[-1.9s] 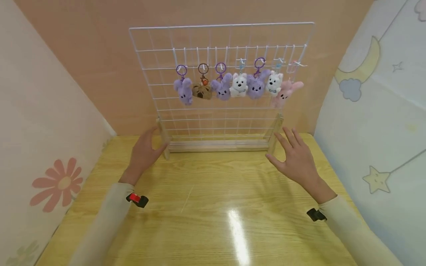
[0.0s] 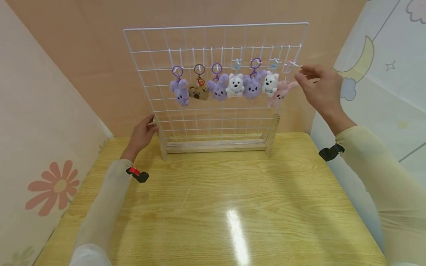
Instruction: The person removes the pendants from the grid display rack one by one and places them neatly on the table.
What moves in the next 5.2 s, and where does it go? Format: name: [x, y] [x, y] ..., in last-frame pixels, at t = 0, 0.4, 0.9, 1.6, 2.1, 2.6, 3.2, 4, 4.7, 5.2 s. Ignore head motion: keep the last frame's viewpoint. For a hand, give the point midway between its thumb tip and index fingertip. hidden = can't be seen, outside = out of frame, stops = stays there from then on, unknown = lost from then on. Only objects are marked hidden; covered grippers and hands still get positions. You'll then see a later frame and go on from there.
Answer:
pink bunny plush pendant: [280, 94] [280, 94] [279, 93] [280, 93] [282, 94] [284, 95] [292, 99] [297, 126] [298, 151] [297, 163]
right hand: [304, 68] [297, 66] [296, 64] [297, 66] [299, 64] [305, 64] [311, 68] [318, 101] [317, 133] [316, 149]

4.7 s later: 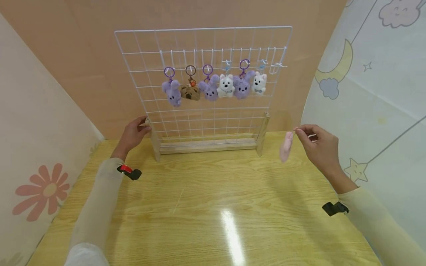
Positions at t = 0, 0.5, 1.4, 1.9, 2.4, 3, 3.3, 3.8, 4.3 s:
pink bunny plush pendant: [286, 147] [286, 159] [288, 180] [284, 183] [279, 180] [275, 180] [275, 181] [272, 181] [269, 180]
right hand: [304, 130] [303, 145] [305, 167] [299, 171] [290, 167] [282, 164] [283, 164] [276, 163] [269, 163]

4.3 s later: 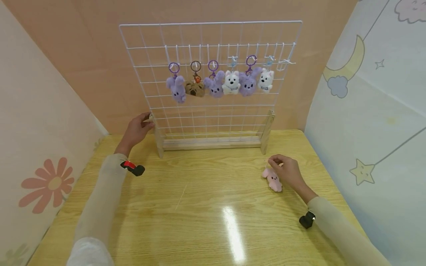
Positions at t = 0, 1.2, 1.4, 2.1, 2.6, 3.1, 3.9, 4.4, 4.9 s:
right hand: [273, 162] [274, 142] [276, 132] [284, 98] [282, 78] [277, 68] [272, 63] [274, 63] [278, 63]

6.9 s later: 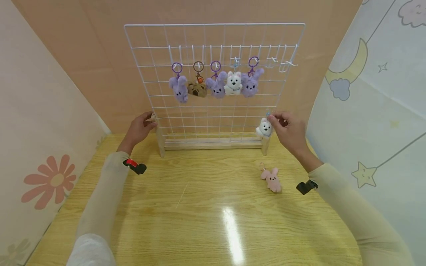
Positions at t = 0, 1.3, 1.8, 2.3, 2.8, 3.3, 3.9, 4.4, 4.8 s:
white dog plush pendant: [265, 129] [261, 165] [261, 177] [258, 187] [256, 187] [255, 185] stops
right hand: [274, 117] [268, 156] [267, 168] [262, 178] [259, 178] [257, 176] [255, 175] [258, 164] [263, 147]

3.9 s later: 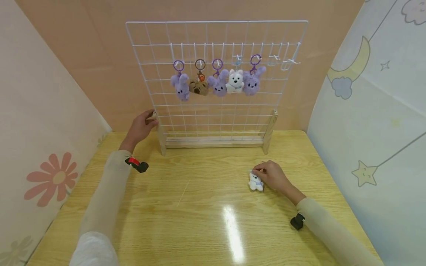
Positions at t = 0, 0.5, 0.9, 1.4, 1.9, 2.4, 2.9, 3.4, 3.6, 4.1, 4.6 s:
right hand: [256, 174] [259, 163] [264, 145] [271, 119] [272, 94] [268, 70] [264, 59] [262, 55] [262, 55] stops

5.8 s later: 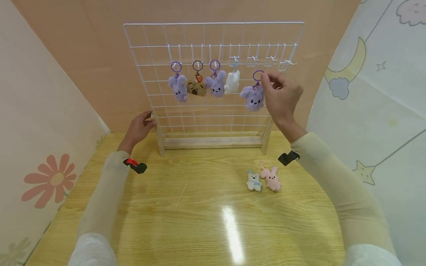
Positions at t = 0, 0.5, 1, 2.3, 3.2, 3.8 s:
purple bunny plush pendant: [254, 98] [254, 114] [249, 130] [241, 170] [240, 185] [238, 184]
right hand: [267, 72] [266, 92] [260, 111] [251, 157] [248, 175] [246, 172]

